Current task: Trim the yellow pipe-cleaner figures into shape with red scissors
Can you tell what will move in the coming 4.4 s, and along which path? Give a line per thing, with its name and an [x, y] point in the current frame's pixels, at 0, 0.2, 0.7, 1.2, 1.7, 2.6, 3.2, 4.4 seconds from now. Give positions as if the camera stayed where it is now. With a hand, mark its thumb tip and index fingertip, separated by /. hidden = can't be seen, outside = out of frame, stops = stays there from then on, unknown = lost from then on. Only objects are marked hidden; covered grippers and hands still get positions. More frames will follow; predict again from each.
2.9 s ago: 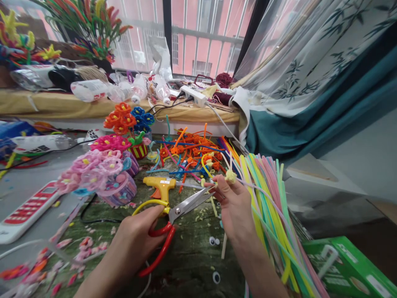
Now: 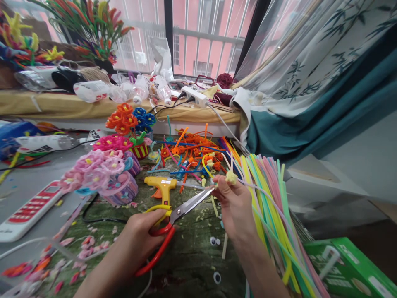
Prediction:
red and yellow-handled scissors: [176, 214] [176, 215] [174, 211] [172, 210] [168, 205] [151, 196] [162, 202] [146, 204]
pale yellow pipe-cleaner flower: [231, 177] [231, 178] [232, 176] [232, 177] [233, 178] [227, 185] [230, 186] [191, 205]
left hand: [171, 224]/[160, 236] [173, 226]/[160, 237] [174, 224]/[161, 232] [165, 229]/[162, 224] [169, 216]/[158, 224] [160, 213]/[158, 201] [167, 215]/[158, 224] [168, 209]/[158, 236]
right hand: [219, 177]/[219, 182] [219, 177]/[219, 181] [220, 176]/[219, 179] [219, 176]/[223, 187] [218, 175]/[223, 184] [209, 180]/[213, 179] [210, 180]/[213, 181] [170, 215]/[175, 211]

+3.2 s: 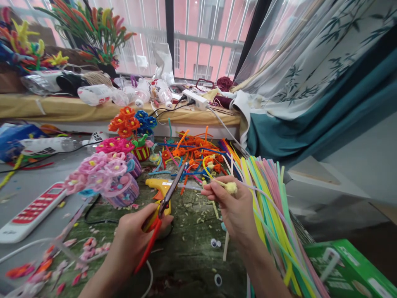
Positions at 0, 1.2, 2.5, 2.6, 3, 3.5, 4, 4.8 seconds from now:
red and yellow-handled scissors: [164, 204] [148, 205] [174, 218] stops
pale yellow pipe-cleaner flower: [231, 188] [193, 206] [224, 176] stops
left hand: [169, 216]/[160, 226] [170, 211]/[160, 237] [178, 225]/[166, 233] [178, 225]/[166, 234] [177, 227]/[164, 236] stops
right hand: [210, 182]/[213, 183] [172, 216]/[177, 212] [211, 180]/[210, 186] stops

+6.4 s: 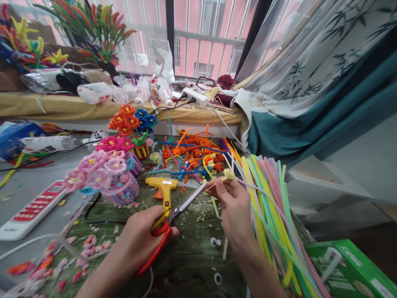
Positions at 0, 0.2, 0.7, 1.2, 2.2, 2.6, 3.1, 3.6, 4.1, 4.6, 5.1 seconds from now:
red and yellow-handled scissors: [174, 214] [173, 213] [163, 201] [165, 202] [151, 205] [150, 203] [157, 209] [142, 210] [145, 213] [134, 210] [151, 216]
pale yellow pipe-cleaner flower: [228, 174] [229, 174] hidden hidden [217, 202] [217, 202] [217, 202] [217, 202] [217, 202] hidden hidden
pale yellow pipe-cleaner flower: [204, 182] [204, 182] [204, 182] [207, 188] [168, 207] [168, 207] [169, 207] [170, 209] [169, 218] [176, 210] [190, 195]
left hand: [172, 228]/[160, 232] [168, 229]/[160, 229] [166, 210]/[156, 212] [167, 210]/[157, 215] [171, 213]/[161, 213] [168, 212]/[157, 213] [169, 217]/[160, 214] [165, 212]/[160, 209] [168, 217]/[163, 212] [162, 209]/[154, 211] [175, 222]/[164, 227]
right hand: [216, 177]/[213, 185] [215, 177]/[213, 184] [214, 178]/[215, 185] [207, 192]/[210, 192] [170, 210]/[173, 238] [172, 208]/[173, 229] [171, 206]/[172, 237] [165, 220]/[166, 228] [173, 217]/[170, 229] [176, 213]/[174, 223] [179, 208]/[180, 206]

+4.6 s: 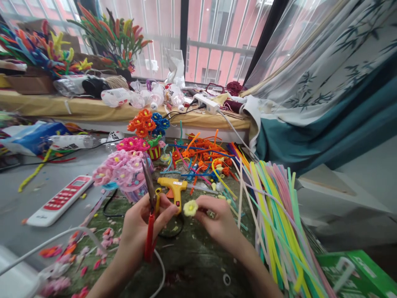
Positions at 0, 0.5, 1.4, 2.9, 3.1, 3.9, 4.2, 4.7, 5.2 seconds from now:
red and yellow-handled scissors: [153, 204] [168, 211] [160, 209] hidden hidden [186, 208] stops
pale yellow pipe-cleaner flower: [190, 208] [205, 194] [205, 200] [244, 182] [247, 181] [245, 175] stops
left hand: [178, 206]/[169, 208] [190, 218]/[179, 222] [186, 210]/[178, 215] unknown
right hand: [190, 211]/[187, 220] [195, 205]/[195, 204] [191, 203]/[192, 205] [233, 184]/[233, 184] [236, 182]/[235, 183] [237, 176]/[233, 178] stops

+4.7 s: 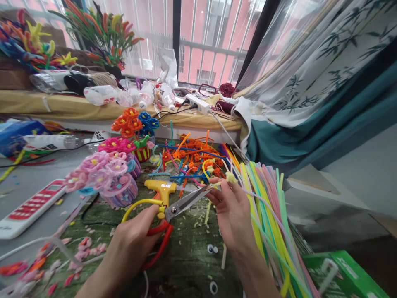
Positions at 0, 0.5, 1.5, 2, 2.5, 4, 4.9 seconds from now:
red and yellow-handled scissors: [171, 212] [171, 212] [171, 212] [171, 212] [171, 211] [151, 207] [168, 211]
pale yellow pipe-cleaner flower: [231, 179] [231, 179] [231, 179] [232, 178] [233, 178] [189, 199] [223, 184]
left hand: [158, 221]/[163, 217] [157, 220]/[162, 220] [157, 220]/[162, 215] [159, 219]/[162, 217] [158, 219]/[162, 214] [167, 211]/[162, 226] [165, 227]/[161, 220]
right hand: [222, 180]/[220, 181] [223, 181]/[220, 181] [222, 181]/[219, 182] [224, 181]/[221, 182] [225, 180]/[222, 182] [179, 203]/[181, 205] [213, 187]/[213, 187]

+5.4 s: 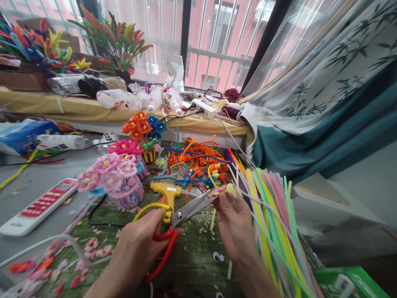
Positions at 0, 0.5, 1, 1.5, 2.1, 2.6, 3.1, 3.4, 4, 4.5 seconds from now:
red and yellow-handled scissors: [177, 217] [176, 216] [174, 215] [176, 216] [177, 218] [178, 218] [175, 218] [171, 210] [184, 187] [187, 194]
pale yellow pipe-cleaner flower: [231, 190] [230, 191] [230, 190] [229, 192] [230, 193] [229, 193] [228, 191] [229, 188] [217, 192] [218, 191]
left hand: [179, 227]/[165, 229] [177, 227]/[163, 232] [177, 225]/[163, 230] [175, 225]/[163, 228] [174, 228]/[163, 231] [174, 229]/[167, 231] [171, 227]/[158, 236] [178, 226]/[166, 234] [202, 198]/[190, 209] [206, 203]/[194, 215]
right hand: [221, 192]/[221, 191] [221, 193]/[221, 191] [221, 192]/[222, 191] [220, 193]/[221, 191] [219, 194]/[220, 192] [218, 194]/[220, 192] [219, 192]/[219, 192] [220, 191]/[219, 190] [207, 197]/[207, 197] [210, 196]/[210, 196]

